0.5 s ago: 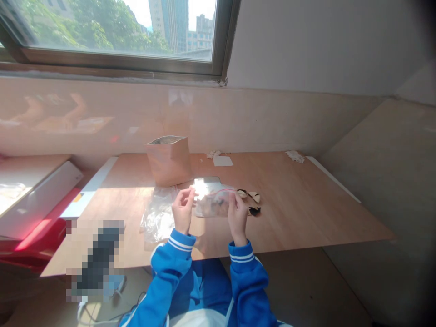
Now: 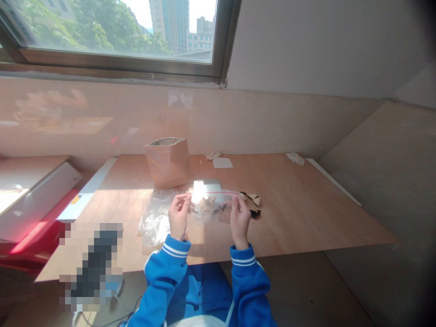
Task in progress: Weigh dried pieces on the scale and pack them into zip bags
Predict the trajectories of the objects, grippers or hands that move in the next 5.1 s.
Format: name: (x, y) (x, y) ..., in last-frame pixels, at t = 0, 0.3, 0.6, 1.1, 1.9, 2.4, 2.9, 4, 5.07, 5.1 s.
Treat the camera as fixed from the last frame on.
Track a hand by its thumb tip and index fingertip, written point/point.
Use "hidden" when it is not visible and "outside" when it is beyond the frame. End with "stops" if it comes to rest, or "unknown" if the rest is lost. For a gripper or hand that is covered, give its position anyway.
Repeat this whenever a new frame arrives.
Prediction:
clear zip bag with red seal: (212, 205) (212, 206) (211, 207) (210, 208) (209, 208) (210, 210) (210, 211) (211, 215) (206, 216) (205, 215)
left hand: (193, 198)/(191, 198) (189, 198)/(189, 198) (189, 198)/(188, 199) (194, 200)/(194, 201) (197, 200)/(196, 199) (198, 202)/(196, 201) (204, 205)/(202, 204) (205, 208)/(205, 209) (189, 196)/(197, 200) (187, 196)/(197, 201)
right hand: (232, 198)/(225, 202) (234, 198)/(229, 199) (234, 198)/(231, 200) (227, 198)/(222, 201) (220, 201)/(219, 201) (223, 202)/(222, 202) (217, 204)/(217, 204) (217, 206)/(217, 210) (225, 197)/(212, 205) (226, 197)/(214, 205)

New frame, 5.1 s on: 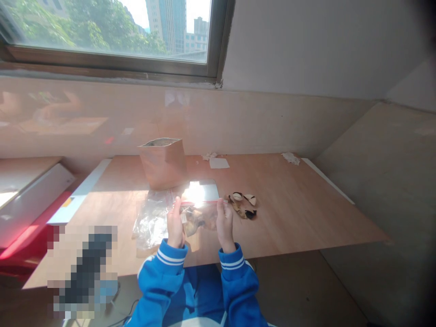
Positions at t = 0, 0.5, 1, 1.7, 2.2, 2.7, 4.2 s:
clear zip bag with red seal: (200, 217) (206, 205) (245, 179) stops
pale dried slices: (245, 198) (245, 198) (245, 198) (245, 190) (206, 188) stops
long brown dried slice: (239, 210) (239, 210) (239, 210) (239, 210) (239, 210) hidden (217, 198)
left hand: (182, 197)/(192, 202) (180, 196)/(191, 199) (167, 204)/(177, 209) (170, 209)/(177, 217) stops
right hand: (221, 198)/(209, 207) (231, 184)/(225, 200) (253, 166)/(253, 168) (240, 190)/(240, 187) (201, 187)/(201, 180) (217, 182)/(216, 179) (224, 202)/(219, 196)

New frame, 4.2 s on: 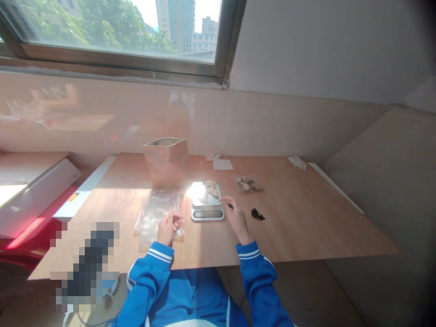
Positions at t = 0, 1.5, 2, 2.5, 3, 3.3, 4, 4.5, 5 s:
dark dried piece: (258, 214) (227, 207) (232, 205) (243, 212) (246, 212) (246, 212) (246, 212) (244, 212) (227, 198)
left hand: (173, 210)/(181, 219) (174, 210)/(182, 219) (173, 210)/(182, 219) (181, 215)/(177, 213) (179, 216)/(178, 221) (186, 220)/(184, 227) (175, 222)/(175, 229) stops
right hand: (227, 204)/(222, 199) (224, 209)/(224, 206) (231, 206)/(230, 204) (242, 215)/(242, 211) (224, 206)/(220, 202) (209, 218)/(204, 215) (208, 192)/(202, 187) (243, 210)/(246, 202) (224, 199)/(221, 196)

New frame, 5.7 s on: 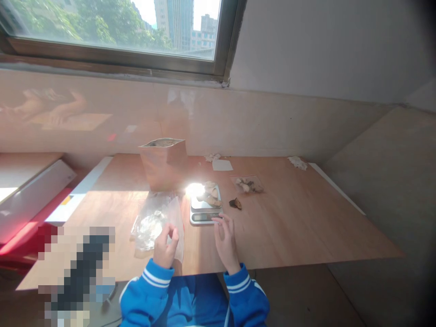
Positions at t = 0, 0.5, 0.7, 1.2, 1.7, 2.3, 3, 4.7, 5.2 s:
clear zip bag with red seal: (163, 221) (180, 222) (180, 222) (183, 217) (188, 199) (192, 202) (180, 204) (181, 203) (183, 206)
pale dried slices: (211, 190) (211, 190) (211, 190) (211, 190) (211, 190) (210, 189) (210, 188) (197, 185) (188, 194)
long brown dried slice: (212, 200) (212, 200) (212, 200) (212, 200) (213, 201) (195, 192) hidden hidden hidden
left hand: (177, 229)/(176, 237) (185, 231)/(185, 237) (184, 231)/(184, 237) (171, 215)/(172, 222) (180, 196)/(180, 203) (186, 199)/(187, 205) (173, 202)/(175, 207) (173, 203)/(176, 208) unknown
right hand: (217, 225)/(212, 220) (188, 230)/(186, 231) (188, 230)/(186, 234) (215, 214)/(210, 216) (220, 208)/(216, 204) (205, 189)/(201, 187) (204, 197)/(203, 197) (199, 189)/(197, 183) (185, 196)/(180, 191)

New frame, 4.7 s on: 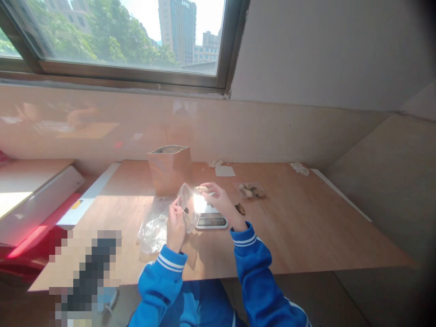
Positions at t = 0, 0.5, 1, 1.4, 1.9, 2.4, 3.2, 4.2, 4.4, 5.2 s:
clear zip bag with red seal: (187, 207) (189, 210) (190, 213) (198, 214) (206, 219) (212, 220) (211, 217) (210, 222) (210, 223) (212, 225)
pale dried slices: (202, 190) (193, 198) hidden hidden hidden hidden hidden hidden hidden hidden
right hand: (204, 194)/(202, 188) (191, 200)/(186, 196) (202, 211)/(203, 196) (212, 209)/(203, 206) (225, 210)/(216, 209) (237, 209)/(230, 209) (232, 209)/(227, 209) (223, 210)/(217, 211) (225, 211)/(219, 213) (224, 212)/(221, 213)

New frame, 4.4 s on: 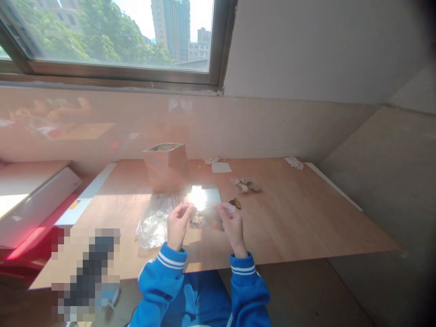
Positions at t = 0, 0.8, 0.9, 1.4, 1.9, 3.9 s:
left hand: (193, 206)/(193, 206) (197, 208)/(198, 209) (199, 208)/(199, 210) (199, 209)/(198, 208) (197, 210)/(197, 210) (180, 205)/(191, 208)

